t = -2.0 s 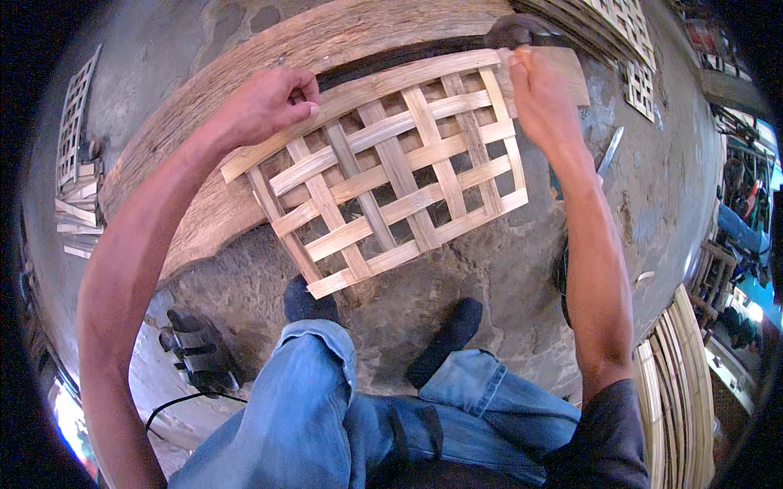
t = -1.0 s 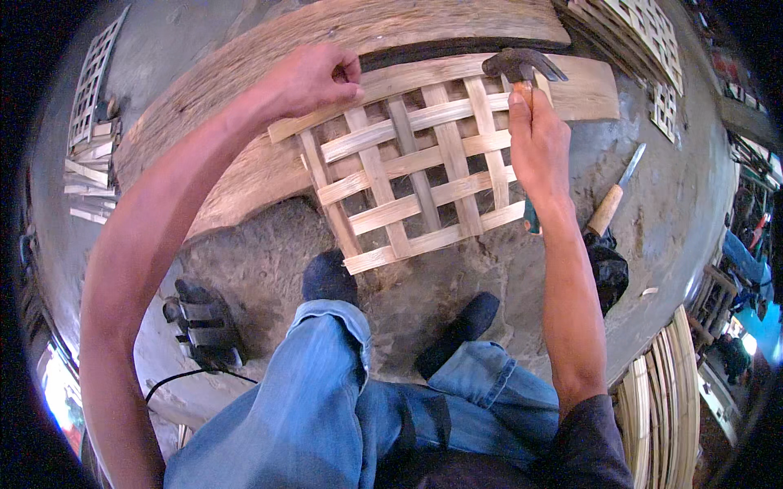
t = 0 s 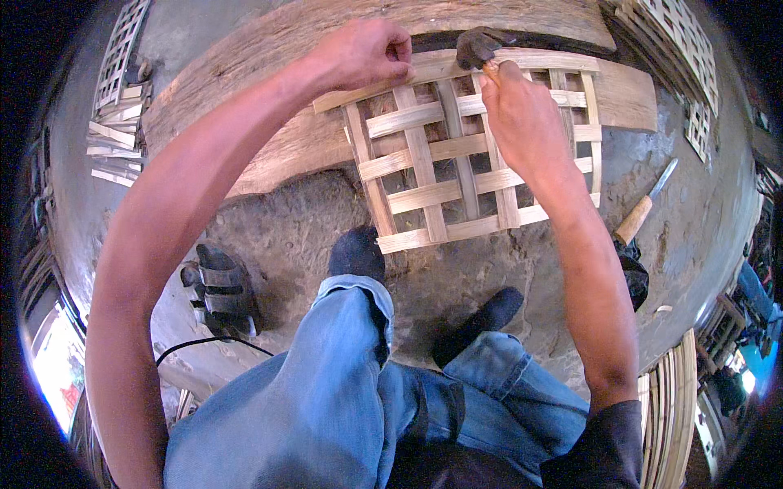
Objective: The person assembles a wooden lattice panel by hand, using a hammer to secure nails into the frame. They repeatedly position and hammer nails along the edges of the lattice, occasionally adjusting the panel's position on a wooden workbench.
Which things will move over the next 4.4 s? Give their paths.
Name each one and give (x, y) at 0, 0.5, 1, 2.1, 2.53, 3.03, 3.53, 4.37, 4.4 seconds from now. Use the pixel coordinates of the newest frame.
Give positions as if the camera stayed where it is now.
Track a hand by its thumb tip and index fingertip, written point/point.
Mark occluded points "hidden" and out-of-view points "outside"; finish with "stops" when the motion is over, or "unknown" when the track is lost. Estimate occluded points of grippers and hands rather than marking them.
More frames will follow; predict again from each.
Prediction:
claw hammer with orange and teal handle: (495, 77) (506, 113) (504, 85) (504, 105) (510, 102) (483, 86) (480, 79) (482, 93) (483, 90)
left hand: (405, 73)/(398, 63) (397, 77)/(384, 66) (403, 76)/(384, 68) (396, 79)/(375, 70) (399, 77)/(377, 72) (402, 75)/(383, 68) (399, 76)/(383, 68) stops
right hand: (486, 76)/(498, 84) (498, 87)/(495, 104) (490, 85)/(506, 88) (500, 76)/(484, 99) (482, 84)/(482, 97) (472, 80)/(487, 88) (478, 81)/(495, 81) (476, 88)/(491, 87) (476, 93)/(493, 93)

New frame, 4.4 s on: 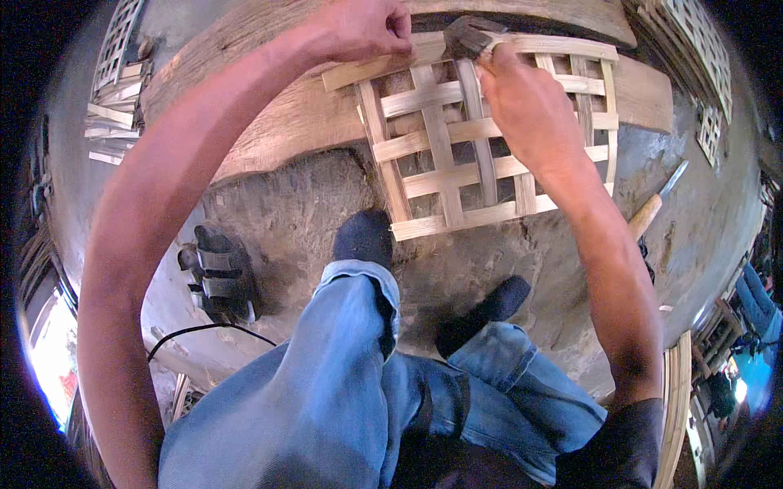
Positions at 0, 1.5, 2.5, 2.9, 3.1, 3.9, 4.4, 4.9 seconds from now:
claw hammer with orange and teal handle: (492, 64) (503, 53) (421, 10) (393, 9) outside (408, 36) (424, 49) (431, 59)
woven bamboo lattice panel: (483, 128) (492, 122) (479, 116) (463, 104) (460, 103) (464, 111) (469, 114) (469, 121)
left hand: (408, 44)/(393, 40) (351, 67)/(333, 59) (360, 83)/(347, 67) (370, 82)/(351, 64) (371, 83)/(351, 65) (374, 86)/(354, 67) (372, 83)/(352, 67) (371, 78)/(352, 63)
right hand: (484, 66)/(503, 68) (487, 52)/(502, 63) (405, 11)/(439, 30) (383, 13)/(421, 19) (376, 15)/(408, 19) (399, 35)/(427, 40) (413, 55)/(439, 48) (419, 67)/(442, 59)

